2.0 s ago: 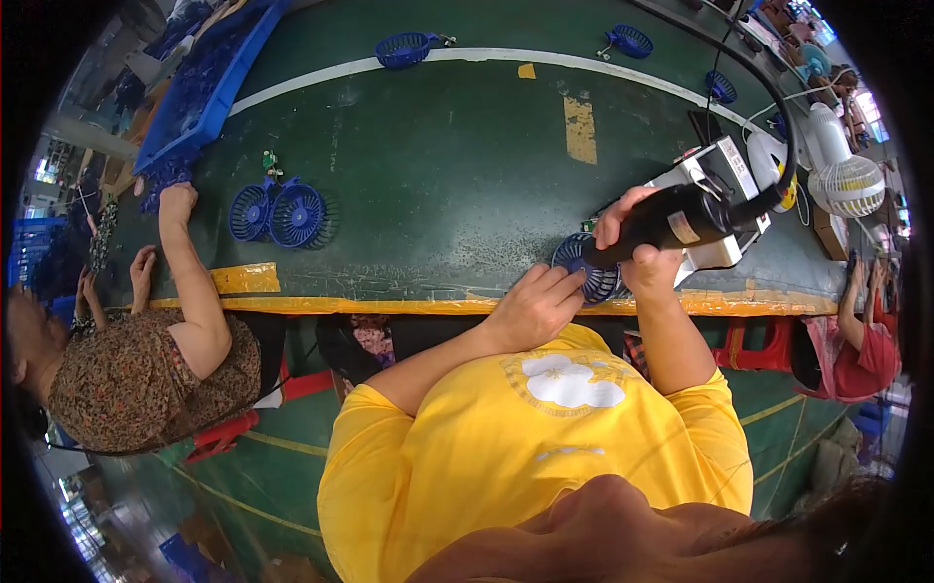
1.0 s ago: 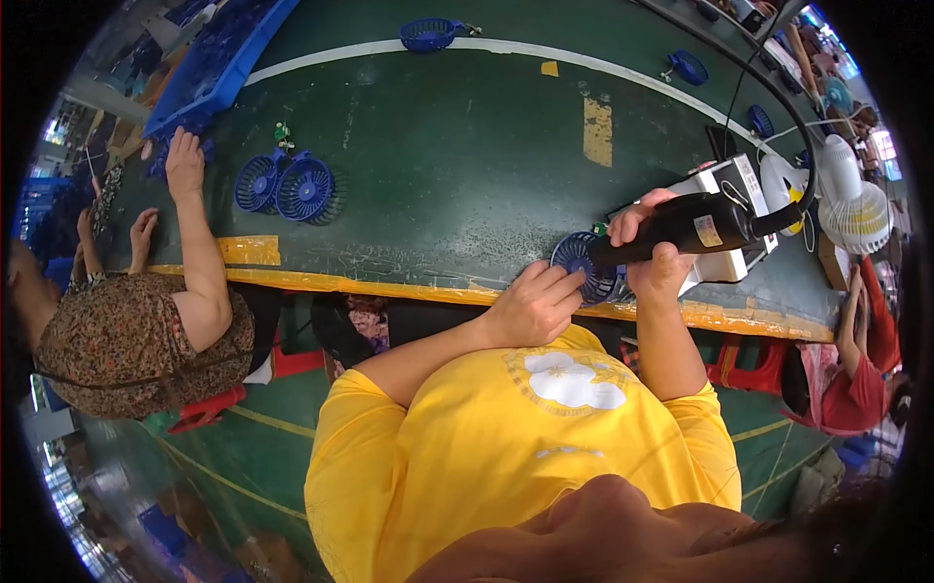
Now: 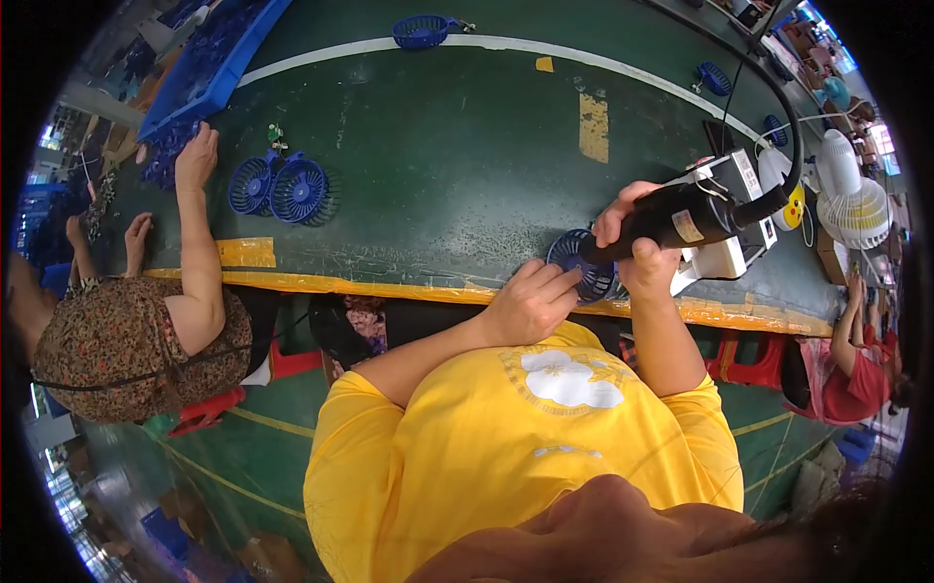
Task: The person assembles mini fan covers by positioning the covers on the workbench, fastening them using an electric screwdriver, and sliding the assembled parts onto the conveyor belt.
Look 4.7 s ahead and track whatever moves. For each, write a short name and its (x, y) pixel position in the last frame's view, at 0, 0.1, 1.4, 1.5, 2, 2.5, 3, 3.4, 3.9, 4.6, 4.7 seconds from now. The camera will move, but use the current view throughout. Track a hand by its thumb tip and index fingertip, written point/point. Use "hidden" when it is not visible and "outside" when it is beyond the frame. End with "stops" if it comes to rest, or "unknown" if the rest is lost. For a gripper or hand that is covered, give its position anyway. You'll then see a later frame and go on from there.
black electric screwdriver: (664, 220) (666, 227) (770, 276) (766, 268) (691, 264) (691, 261) (762, 266) (667, 242) (640, 232) (670, 313) (674, 312)
blue mini fan cover: (581, 264) (585, 265) (471, 35) stops
blue mini fan cover: (298, 191) (298, 191) (538, 226) (585, 251) (576, 252) (583, 259) (588, 269) (574, 266) (571, 268) (575, 26) (575, 26)
left hand: (571, 316)/(572, 306) (573, 317)/(575, 307) (553, 282)/(547, 266) (576, 303)/(570, 291) (580, 310)/(573, 298) (581, 312)/(574, 302) (572, 317)/(578, 305) (564, 314)/(567, 305) (567, 317)/(565, 311) (408, 143)/(401, 105) (385, 157)/(378, 120)
right hand: (637, 263)/(626, 197) (634, 270)/(627, 205) (783, 319)/(770, 248) (781, 310)/(757, 239) (677, 303)/(672, 236) (686, 299)/(669, 227) (783, 307)/(754, 230) (650, 286)/(639, 214) (605, 278)/(603, 217) (630, 353)/(632, 281) (639, 356)/(638, 279)

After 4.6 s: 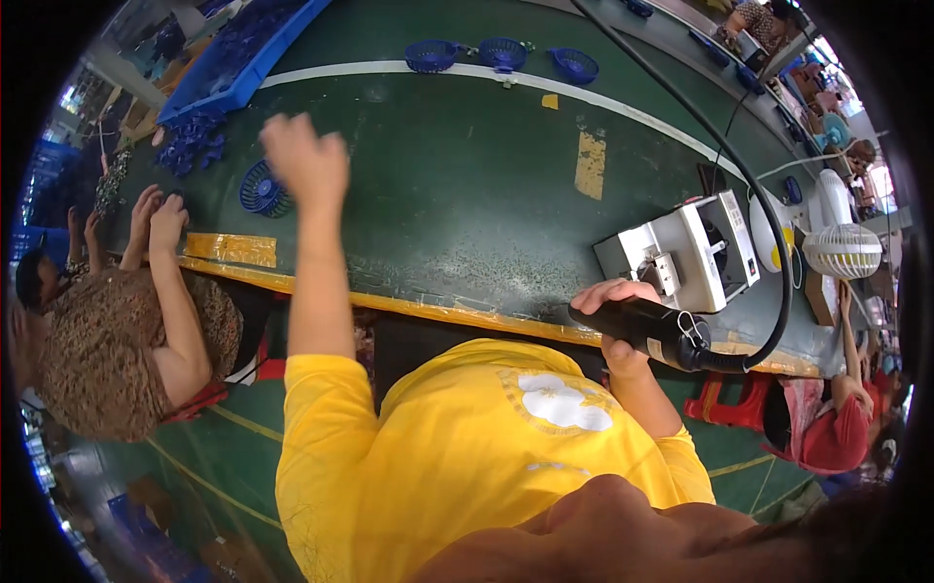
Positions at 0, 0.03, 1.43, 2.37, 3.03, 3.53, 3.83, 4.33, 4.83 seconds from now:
black electric screwdriver: (647, 326) (651, 326) (653, 289) (692, 276) (626, 249) (705, 286) (674, 311) (746, 307) (752, 291)
blue mini fan cover: (264, 189) (264, 189) (560, 273) (554, 278) (566, 273) (634, 177) (659, 86) stops
blue mini fan cover: hidden hidden (256, 188) (256, 188) (256, 188) (256, 188) (256, 188) (379, 205) (578, 284)
left hand: (416, 163)/(413, 127) (393, 174)/(390, 139) (563, 335)/(557, 320) (549, 327)/(546, 317) (554, 326)/(551, 317) (552, 244)/(568, 203) (487, 189)/(494, 141) (483, 268)/(479, 239) (582, 336)/(572, 326)
right hand: (609, 363)/(612, 297) (617, 366)/(618, 296) (631, 321)/(628, 269) (710, 312)/(685, 250) (585, 286)/(591, 239) (676, 310)/(669, 256) (619, 336)/(646, 279) (733, 347)/(717, 279) (759, 322)/(739, 263)

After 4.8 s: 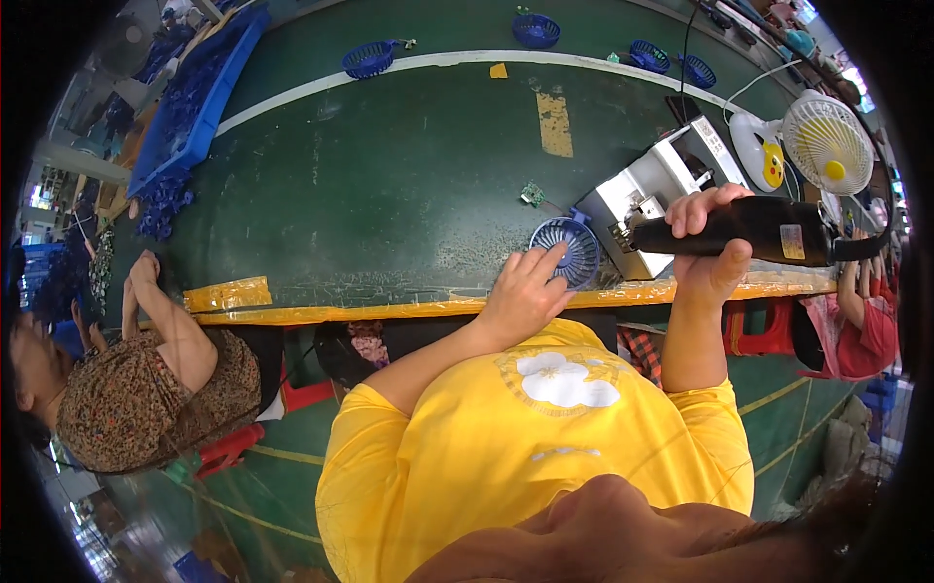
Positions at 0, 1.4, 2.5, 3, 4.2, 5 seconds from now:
black electric screwdriver: (737, 232) (727, 222) (606, 210) (664, 209) (718, 228) (632, 266)
blue mini fan cover: (563, 252) (562, 259) (531, 252) (526, 239) (645, 35) (645, 35)
blue mini fan cover: hidden (260, 214) (260, 214) (260, 214) (558, 260) (544, 257)
left hand: (572, 307)/(559, 298) (553, 309)/(557, 299) (540, 301)/(540, 287) (518, 272)/(521, 258) (567, 312)/(559, 295) (563, 314)/(550, 300)
right hand: (750, 267)/(718, 202) (742, 255)/(716, 189) (577, 254)/(573, 195) (662, 243)/(638, 178) (729, 268)/(699, 198) (604, 313)/(593, 251)

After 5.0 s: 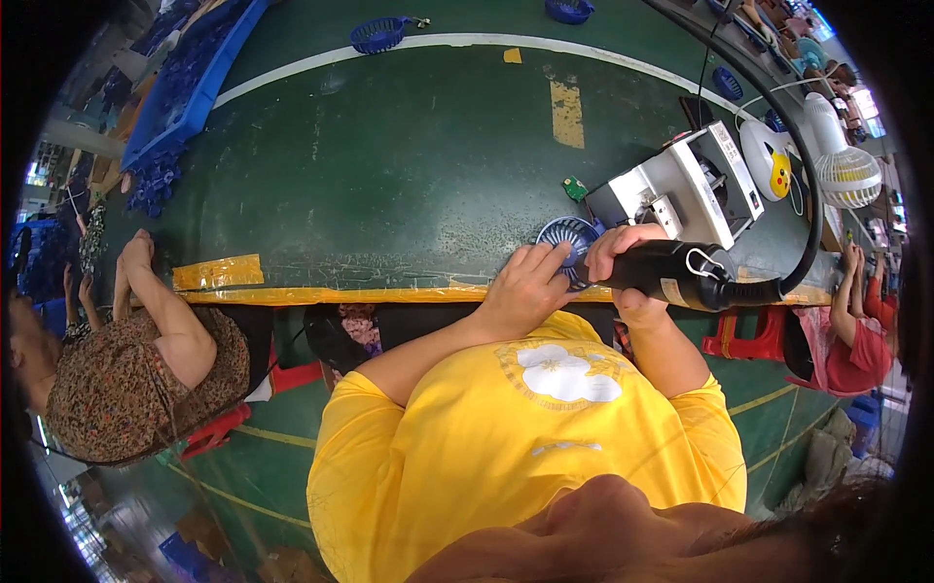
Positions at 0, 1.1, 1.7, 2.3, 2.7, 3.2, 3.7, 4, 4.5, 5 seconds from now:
black electric screwdriver: (661, 271) (660, 217) (665, 211) (712, 253) (765, 241) (706, 245) (678, 253) (760, 240) (726, 233) (626, 206)
blue mini fan cover: (568, 252) (566, 250) (556, 257) (570, 12) stops
blue mini fan cover: hidden hidden (220, 204) (254, 185) (407, 180) (570, 247) (592, 241) (596, 240) (583, 253) (558, 254)
left hand: (575, 309)/(563, 294) (565, 308)/(561, 295) (552, 308)/(544, 299) (345, 186)/(336, 156) (471, 239)/(461, 232) (576, 303)/(562, 293) (580, 301)/(568, 291) (577, 298)/(575, 286) (570, 307)/(572, 295) (556, 312)/(555, 301)
right hand: (633, 318)/(620, 251) (636, 264)/(619, 184) (653, 245)/(635, 179) (703, 293)/(674, 229) (779, 281)/(762, 206) (712, 285)/(685, 214) (636, 290)/(640, 233) (755, 276)/(732, 201) (727, 273)/(700, 197) (585, 257)/(580, 197)

